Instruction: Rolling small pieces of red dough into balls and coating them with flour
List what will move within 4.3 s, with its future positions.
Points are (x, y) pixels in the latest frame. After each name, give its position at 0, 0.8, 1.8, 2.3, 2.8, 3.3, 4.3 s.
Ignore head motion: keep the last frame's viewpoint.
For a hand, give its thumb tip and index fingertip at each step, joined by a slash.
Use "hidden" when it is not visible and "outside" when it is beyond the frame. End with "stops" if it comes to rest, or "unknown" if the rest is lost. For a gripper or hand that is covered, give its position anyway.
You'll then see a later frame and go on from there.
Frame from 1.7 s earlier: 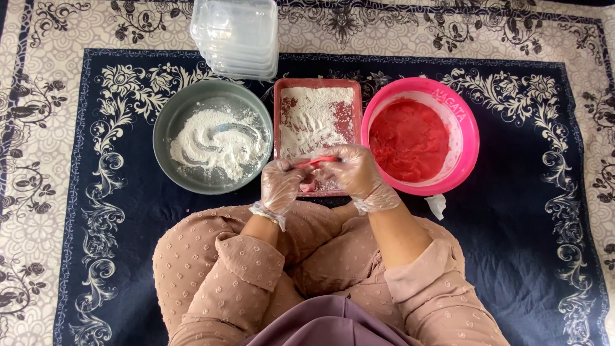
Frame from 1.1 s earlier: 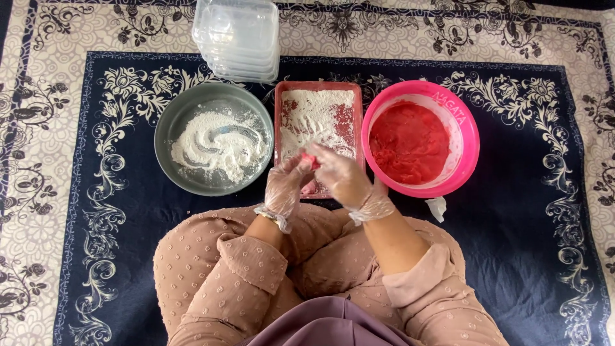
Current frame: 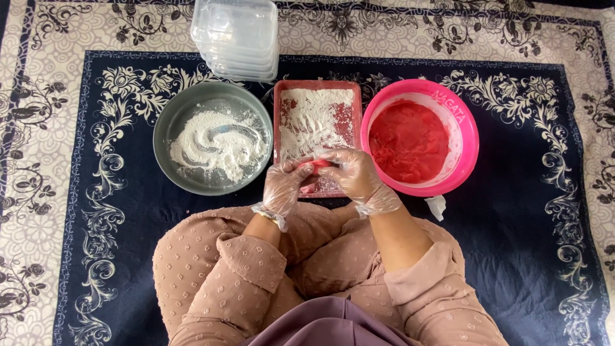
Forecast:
small red dough piece: (315, 164) (305, 161) (321, 155) (307, 160) hidden hidden (286, 168)
left hand: (315, 163)/(312, 156) (305, 158)/(306, 153) (322, 161)/(310, 144) (303, 154)/(303, 145) (252, 154)/(285, 130) (260, 148)/(304, 135) (275, 148)/(280, 148)
right hand: (316, 169)/(315, 154) (325, 158)/(325, 142) (319, 157)/(315, 153) (321, 152)/(320, 137) (274, 208)/(273, 166) (279, 203)/(282, 157) (298, 165)/(295, 141)

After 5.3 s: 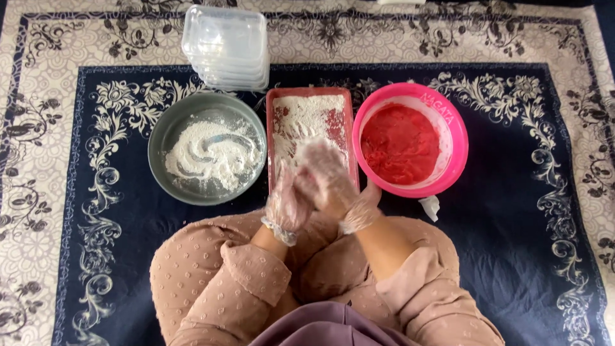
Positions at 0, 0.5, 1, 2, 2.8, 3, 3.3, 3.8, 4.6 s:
small red dough piece: hidden hidden hidden (309, 181) (316, 177) (318, 176) (320, 174) (309, 171) (309, 170)
left hand: (283, 175)/(296, 169) (278, 156)/(318, 164) (273, 158)/(315, 161) (268, 157)/(308, 153) (282, 164)/(324, 156) (270, 159)/(308, 143) (309, 165)/(317, 159) (300, 165)/(306, 148) (300, 177)/(302, 169)
right hand: (298, 178)/(299, 153) (311, 166)/(306, 150) (298, 171)/(302, 141) (294, 183)/(292, 150) (293, 169)/(298, 144) (283, 208)/(276, 165) (300, 181)/(301, 161) (307, 176)/(305, 163) (288, 184)/(283, 156)

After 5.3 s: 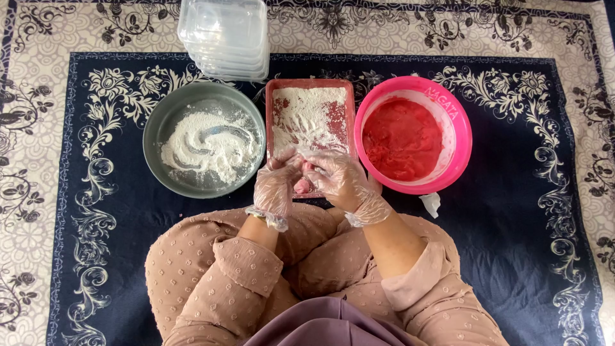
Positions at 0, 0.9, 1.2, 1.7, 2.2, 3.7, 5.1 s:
small red dough piece: (308, 166) (314, 165) (308, 153) (314, 131) (306, 162) hidden (299, 175)
left hand: (305, 158)/(297, 149) (317, 161)/(311, 154) (311, 149)/(309, 145) (314, 128)/(311, 119) (300, 153)/(302, 149) (261, 146)/(313, 146) (269, 155)/(308, 147)
right hand: (302, 170)/(298, 158) (310, 162)/(310, 157) (313, 157)/(307, 143) (308, 136)/(310, 124) (307, 146)/(305, 142) (278, 208)/(268, 164) (298, 187)/(288, 156)

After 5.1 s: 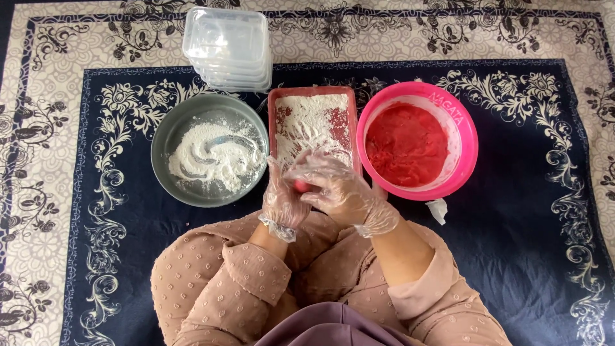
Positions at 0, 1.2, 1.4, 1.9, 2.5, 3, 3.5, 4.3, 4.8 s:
small red dough piece: (302, 185) hidden hidden (310, 196) (305, 169) (321, 168) (314, 164) (302, 173) hidden
left hand: (272, 165)/(311, 156) (274, 145)/(330, 146) (269, 143)/(326, 140) (274, 178)/(306, 149) (290, 168)/(307, 161) (281, 163)/(268, 150) (281, 165)/(270, 153) (283, 159)/(272, 153) (274, 163)/(264, 152)
right hand: (300, 198)/(289, 168) (283, 208)/(289, 149) (269, 254)/(256, 192) (302, 191)/(290, 145) (303, 167)/(297, 165) (313, 169)/(317, 170) (321, 157)/(320, 153) (309, 168)/(305, 158) (296, 182)/(283, 173)

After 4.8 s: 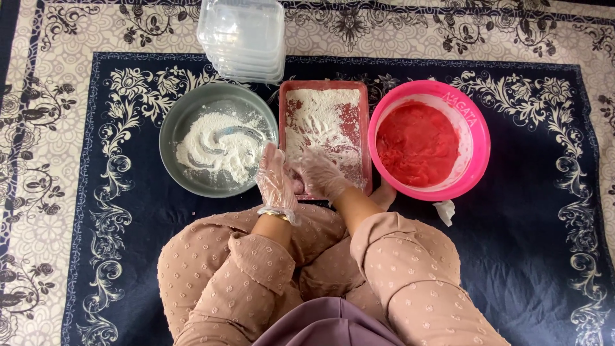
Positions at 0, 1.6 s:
left hand: (283, 152)/(272, 141) (314, 155)/(321, 153)
right hand: (304, 171)/(292, 162) (318, 165)/(312, 159)

